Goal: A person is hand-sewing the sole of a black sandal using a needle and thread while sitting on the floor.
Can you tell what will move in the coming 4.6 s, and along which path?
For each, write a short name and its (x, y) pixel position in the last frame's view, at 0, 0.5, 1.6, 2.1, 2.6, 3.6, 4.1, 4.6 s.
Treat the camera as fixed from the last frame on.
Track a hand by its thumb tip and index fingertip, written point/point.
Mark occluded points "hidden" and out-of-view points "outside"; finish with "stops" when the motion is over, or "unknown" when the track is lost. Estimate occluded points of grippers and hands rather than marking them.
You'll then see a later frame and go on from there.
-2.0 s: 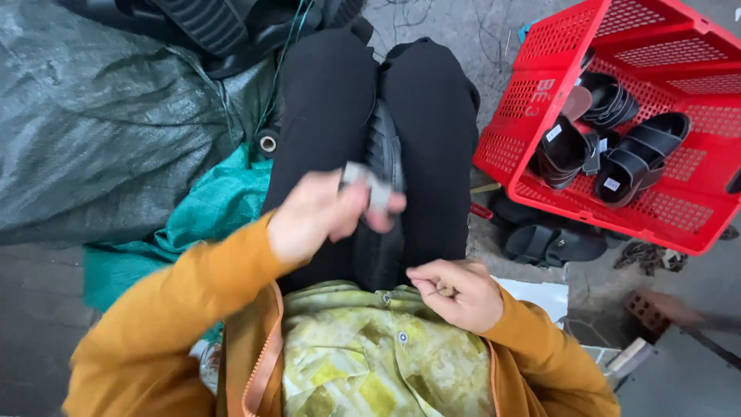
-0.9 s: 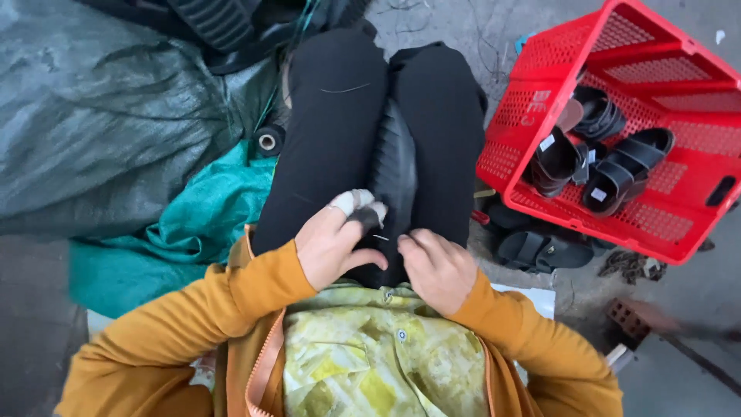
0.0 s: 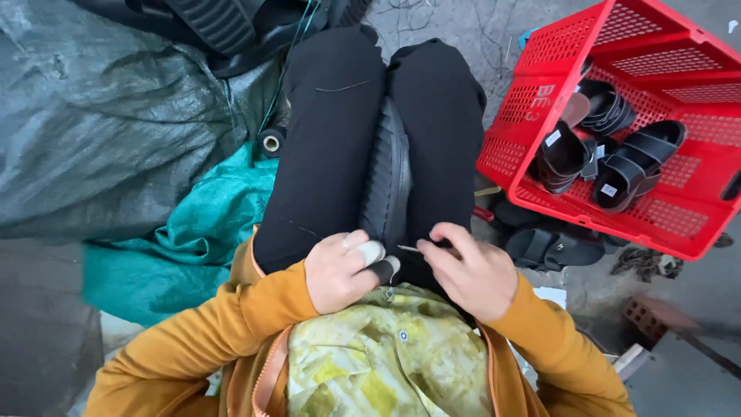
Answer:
sewing awl needle: (417, 250) (415, 249) (435, 270) (418, 237) (397, 240) (417, 247) (413, 243) (419, 236)
black sewing thread: (310, 233) (305, 227) hidden hidden hidden (308, 220) (308, 220) (384, 239)
left hand: (391, 277)/(383, 273) (397, 285)/(388, 277) (341, 94)/(359, 137) (392, 260)/(387, 187) (393, 281)/(381, 203) (397, 269)/(386, 268) (396, 265)/(389, 263) (377, 248)/(362, 246)
right hand: (431, 260)/(418, 250) (431, 248)/(422, 242) (414, 265)/(400, 249) (431, 247)/(399, 226) (400, 253)/(402, 236) (434, 262)/(420, 251) (432, 254)/(418, 237) (418, 271)/(418, 216)

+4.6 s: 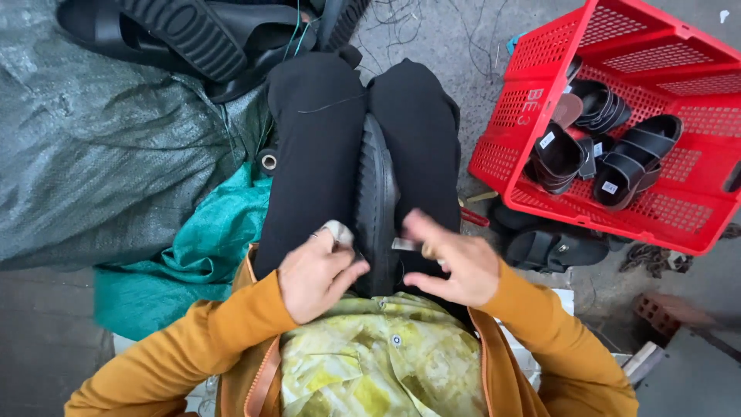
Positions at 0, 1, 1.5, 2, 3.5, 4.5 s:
sewing awl needle: (412, 246) (413, 248) (401, 250) (393, 251) (463, 277) (423, 269)
black sewing thread: (376, 250) hidden hidden hidden (298, 245) hidden
left hand: (367, 260)/(354, 259) (385, 265)/(372, 205) (395, 273)/(383, 208) (388, 273)/(368, 226) (394, 270)/(408, 252) (387, 275)/(366, 236)
right hand: (413, 280)/(410, 225) (420, 252)/(390, 233) (415, 259)/(398, 242) (402, 260)/(394, 242) (474, 274)/(434, 259) (417, 268)/(409, 261)

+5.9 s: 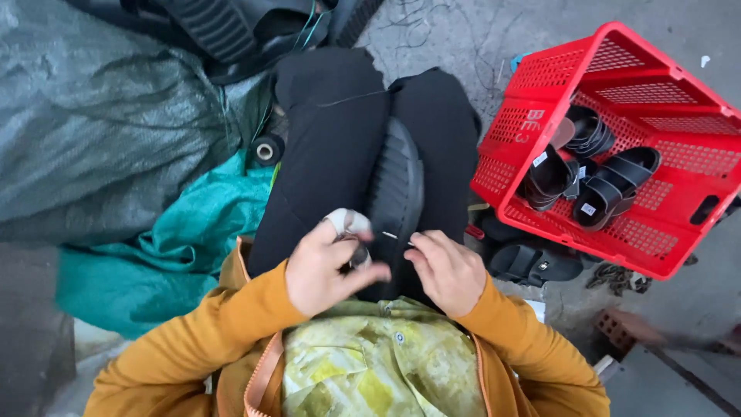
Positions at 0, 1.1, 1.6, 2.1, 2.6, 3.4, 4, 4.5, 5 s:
black sandal with ribbed sole: (396, 205) (388, 199) (394, 204) (394, 204) (387, 200) (392, 203) (399, 200) (404, 188) (404, 188)
sewing awl needle: (405, 242) (648, 272) (448, 278) (424, 233) (424, 236) (404, 234) (449, 269) (445, 267) (430, 230)
black sewing thread: hidden (317, 222) (339, 211) (358, 202) hidden hidden (315, 219) (339, 209) (364, 200)
left hand: (386, 268)/(371, 253) (392, 273)/(388, 262) (387, 158)/(414, 157) (334, 182)/(344, 144) (390, 248)/(386, 197) (383, 247)/(380, 220) (395, 275)/(390, 266) (390, 212)/(408, 226) (352, 159)/(348, 121)
right hand: (407, 252)/(410, 231) (673, 268)/(673, 246) (423, 263)/(416, 255) (432, 240)/(407, 223) (430, 244)/(403, 220) (421, 245)/(406, 227) (460, 276)/(456, 266) (429, 260)/(417, 250) (444, 235)/(411, 217)

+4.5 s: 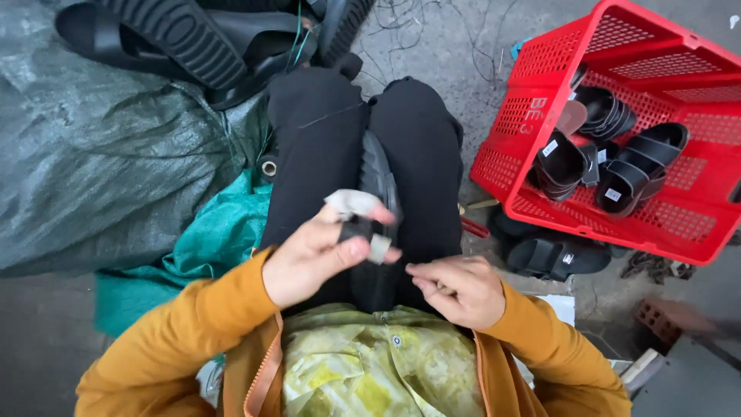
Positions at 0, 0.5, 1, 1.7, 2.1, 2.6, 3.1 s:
black sandal with ribbed sole: (377, 208) (377, 208) (374, 225) stops
sewing awl needle: (438, 286) (420, 248) (395, 244) (427, 251) (406, 256) (439, 280) (417, 242)
black sewing thread: (324, 235) (347, 224) hidden hidden (300, 240) (398, 259) (334, 196)
left hand: (369, 240)/(391, 251) (333, 184)/(325, 147) (388, 266)/(378, 216) (383, 259)/(373, 248) (379, 302)/(382, 283) (374, 261)/(363, 262) (316, 125)/(291, 127)
right hand: (421, 278)/(409, 269) (435, 254)/(401, 236) (408, 253)/(394, 234) (441, 261)/(426, 251) (430, 271)/(415, 264) (419, 275)/(410, 267) (422, 252)/(400, 230)

